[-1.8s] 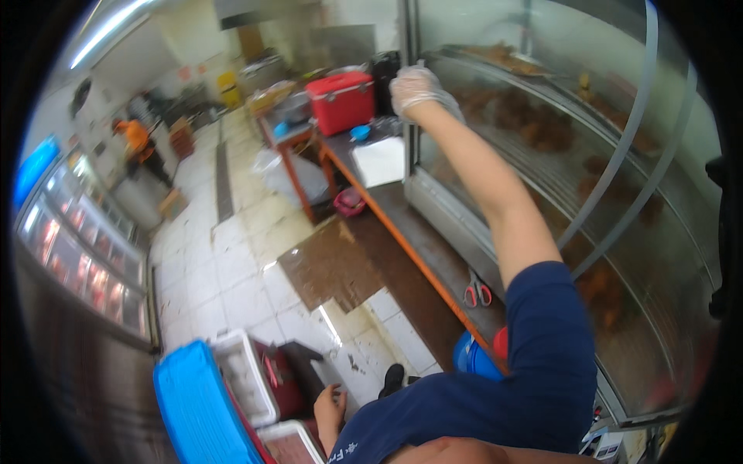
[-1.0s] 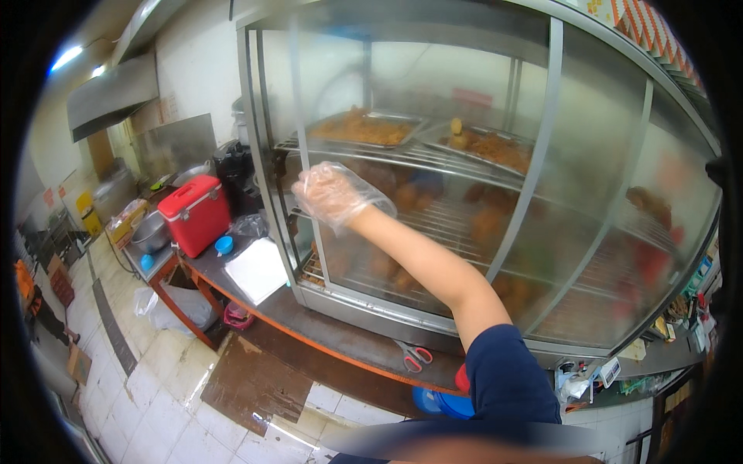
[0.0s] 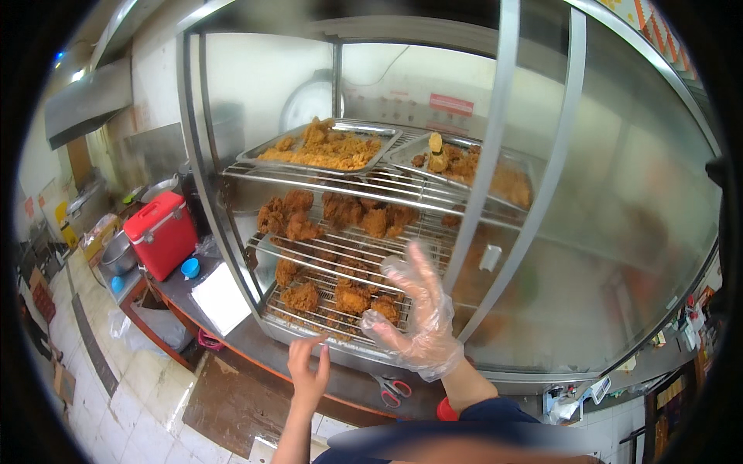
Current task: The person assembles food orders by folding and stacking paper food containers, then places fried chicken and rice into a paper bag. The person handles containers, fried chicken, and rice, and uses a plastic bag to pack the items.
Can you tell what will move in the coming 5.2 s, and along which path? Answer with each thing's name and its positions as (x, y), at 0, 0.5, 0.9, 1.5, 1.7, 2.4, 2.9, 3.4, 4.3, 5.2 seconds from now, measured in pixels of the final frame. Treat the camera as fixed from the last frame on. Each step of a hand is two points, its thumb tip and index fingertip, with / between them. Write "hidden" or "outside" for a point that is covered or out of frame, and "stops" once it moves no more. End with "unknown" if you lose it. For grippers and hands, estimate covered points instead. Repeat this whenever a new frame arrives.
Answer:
sliding glass cabinet door: (569, 220) (633, 207) (647, 227) (649, 327) stops
fried chicken piece: (300, 297) (300, 297) (300, 297) (300, 297) (300, 297) (300, 291) (344, 334) (515, 463) (625, 394) (606, 308)
black stone pestle: hidden hidden hidden hidden hidden hidden hidden hidden (629, 310) (616, 297)
left hand: (326, 350)/(325, 341) (463, 249)/(451, 192) (484, 275)/(472, 225) (294, 460)/(288, 459) outside outside outside outside (489, 450)/(478, 452) (548, 458)/outside
right hand: (378, 317)/(397, 272) (430, 319)/(455, 282) (432, 320)/(452, 286) (403, 323)/(408, 319) (411, 300)/(418, 293) (292, 296)/(301, 277) (358, 322)/(335, 324) (527, 457)/(509, 454) (630, 390)/(624, 396) (611, 302)/(610, 293)

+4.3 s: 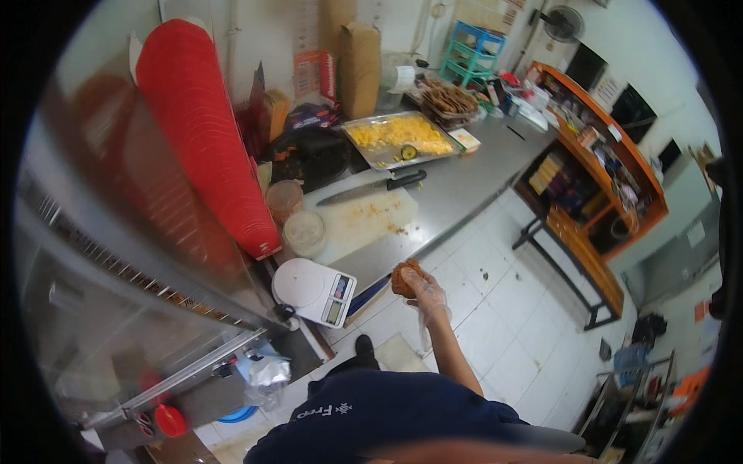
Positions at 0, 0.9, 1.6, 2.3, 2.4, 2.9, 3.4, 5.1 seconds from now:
fried chicken piece: (405, 278) (304, 165) stops
black stone pestle: (325, 154) (313, 141) (304, 153) (302, 147) (301, 141) (319, 143) (319, 143) hidden
left hand: (305, 388)/(302, 392) (383, 361)/(387, 368) (403, 350)/(408, 356) (388, 352)/(394, 358) (390, 352)/(396, 359) (387, 351)/(393, 359) (387, 351)/(392, 359) (382, 357)/(386, 364)
right hand: (407, 275)/(415, 273) (319, 147)/(313, 136) (315, 158)/(303, 148) (308, 153)/(300, 139) (308, 147)/(302, 134) (314, 128)/(317, 132) (320, 135)/(319, 137) (294, 145)/(292, 137)

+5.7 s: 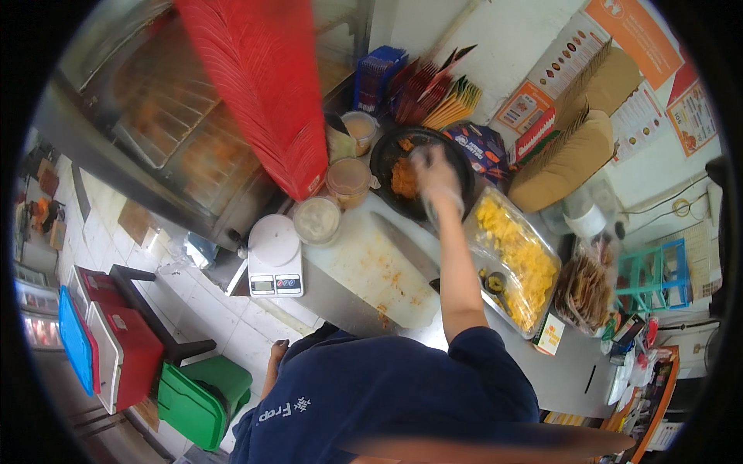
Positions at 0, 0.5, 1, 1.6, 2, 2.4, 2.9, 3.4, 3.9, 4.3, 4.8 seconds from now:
fried chicken piece: (405, 177) (405, 177) (405, 177) (405, 177) (405, 177) (405, 177) (405, 177) (402, 175) (424, 199) (431, 307) (467, 369)
black stone pestle: hidden (443, 176) (443, 199) stops
red printed paper food box: hidden hidden (453, 62) (383, 233) (359, 276) (345, 293) (325, 320) (307, 296) (335, 271) (394, 298) (449, 353)
left hand: (291, 335)/(289, 339) (301, 325)/(298, 332) (329, 298)/(325, 302) (339, 239)/(300, 206) (320, 272)/(321, 263) (329, 329)/(329, 329) (292, 303)/(282, 277) (269, 311)/(263, 292) (295, 289)/(293, 272) (358, 302)/(361, 282) (429, 345)/(439, 331)
right hand: (418, 154)/(430, 152) (445, 170)/(459, 163) (446, 72)/(457, 77) (447, 236)/(448, 225) (373, 271)/(380, 255) (350, 278)/(357, 259) (380, 296)/(377, 266) (397, 184)/(409, 160) (432, 192)/(424, 189) (430, 317)/(439, 290) (490, 389)/(496, 380)

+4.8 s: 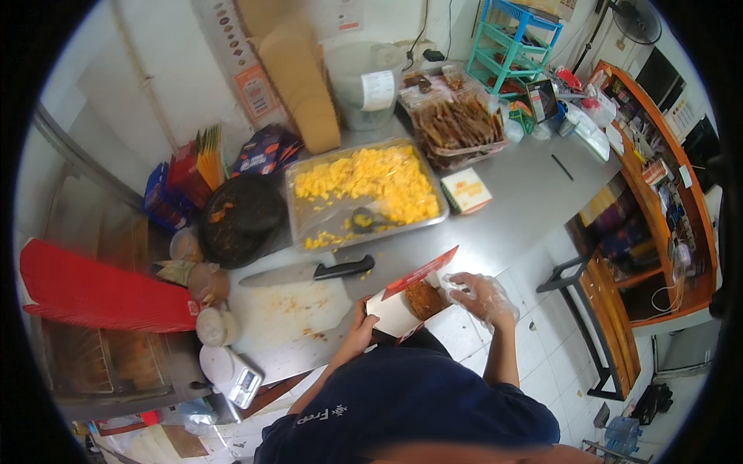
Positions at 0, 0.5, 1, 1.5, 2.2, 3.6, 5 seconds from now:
fried chicken piece: (424, 298) (457, 246) stops
red printed paper food box: (409, 298) (450, 244) (444, 249) (435, 256) (440, 247) stops
white paper receipt: (378, 90) (378, 90) (378, 90) (369, 93) (448, 229) (441, 225) (441, 225)
brown paper container: hidden (274, 52) (274, 52) (274, 52) hidden (280, 52) (263, 36)
left hand: (376, 315)/(374, 296) (405, 281)/(389, 268) (373, 240)/(366, 234) (364, 108)/(348, 98) (439, 240)/(415, 207) (293, 64)/(275, 56) (264, 22)/(259, 19)
right hand: (454, 293)/(455, 279) (484, 243)/(483, 231) (476, 234)/(464, 225) (468, 240)/(461, 232) (466, 232)/(461, 222) (500, 229)/(493, 236) (496, 227)/(489, 235)

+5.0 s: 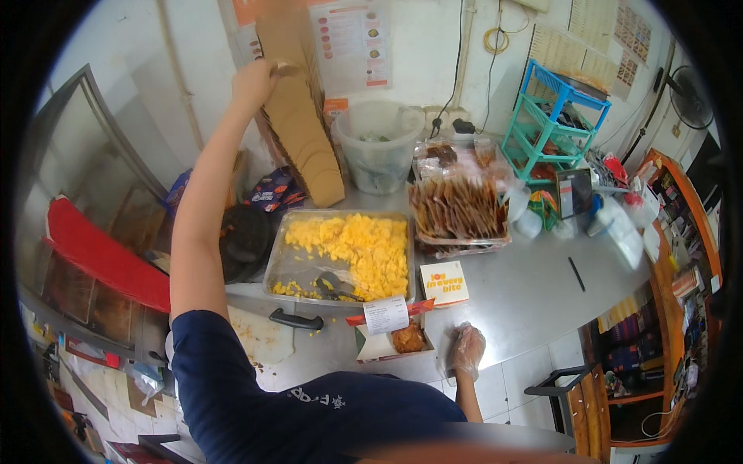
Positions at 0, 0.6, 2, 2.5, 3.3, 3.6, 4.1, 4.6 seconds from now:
brown paper container: (284, 84) (236, 187) (163, 457) (139, 437) (111, 396) (113, 394) (116, 401) (111, 433)
left hand: (274, 74)/(271, 71) (201, 245)/(201, 246) (156, 454)/(163, 460) (131, 442)/(134, 446) (132, 460)/outside (131, 459)/outside (112, 460)/(116, 463) outside
right hand: (469, 328)/(461, 334) (497, 330)/(498, 327) (148, 455)/(140, 449) (131, 438)/(136, 439) (107, 403)/(112, 400) (108, 402)/(114, 400) (107, 405)/(116, 405) (104, 434)/(105, 430)

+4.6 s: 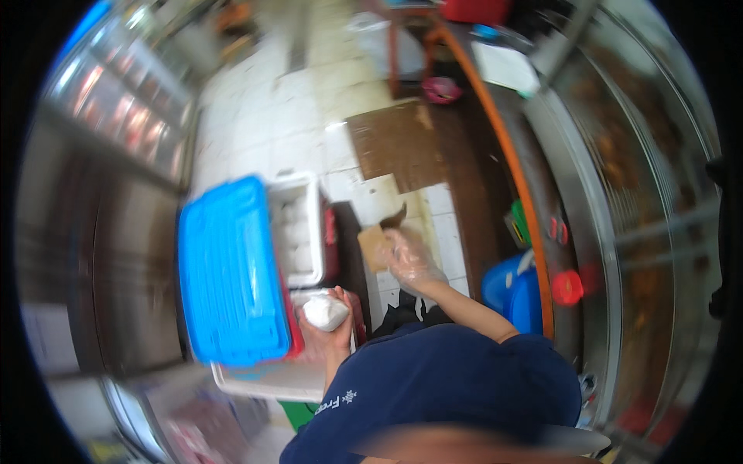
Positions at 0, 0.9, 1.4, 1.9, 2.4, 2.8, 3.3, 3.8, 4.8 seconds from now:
brown paper container: (381, 241) (235, 286) (245, 278) (245, 278) (245, 278) (245, 278) (253, 279) (252, 276) (247, 272)
plastic-wrapped rice ball: (325, 312) (299, 357) (286, 319) (285, 312) (271, 285) (262, 271) (240, 279) (241, 277) (230, 283)
left hand: (295, 310)/(318, 292) (281, 373)/(284, 350) (271, 325)/(270, 318) (261, 323)/(261, 316) (268, 300)/(264, 298) (252, 293)/(230, 306) (255, 294)/(239, 301) stops
right hand: (383, 250)/(388, 238) (262, 304)/(246, 305) (275, 310)/(271, 305) (266, 294)/(266, 303) (243, 251)/(244, 259) (245, 244)/(241, 251) (229, 278)/(230, 270) (217, 273)/(219, 260) (210, 265)/(204, 266)

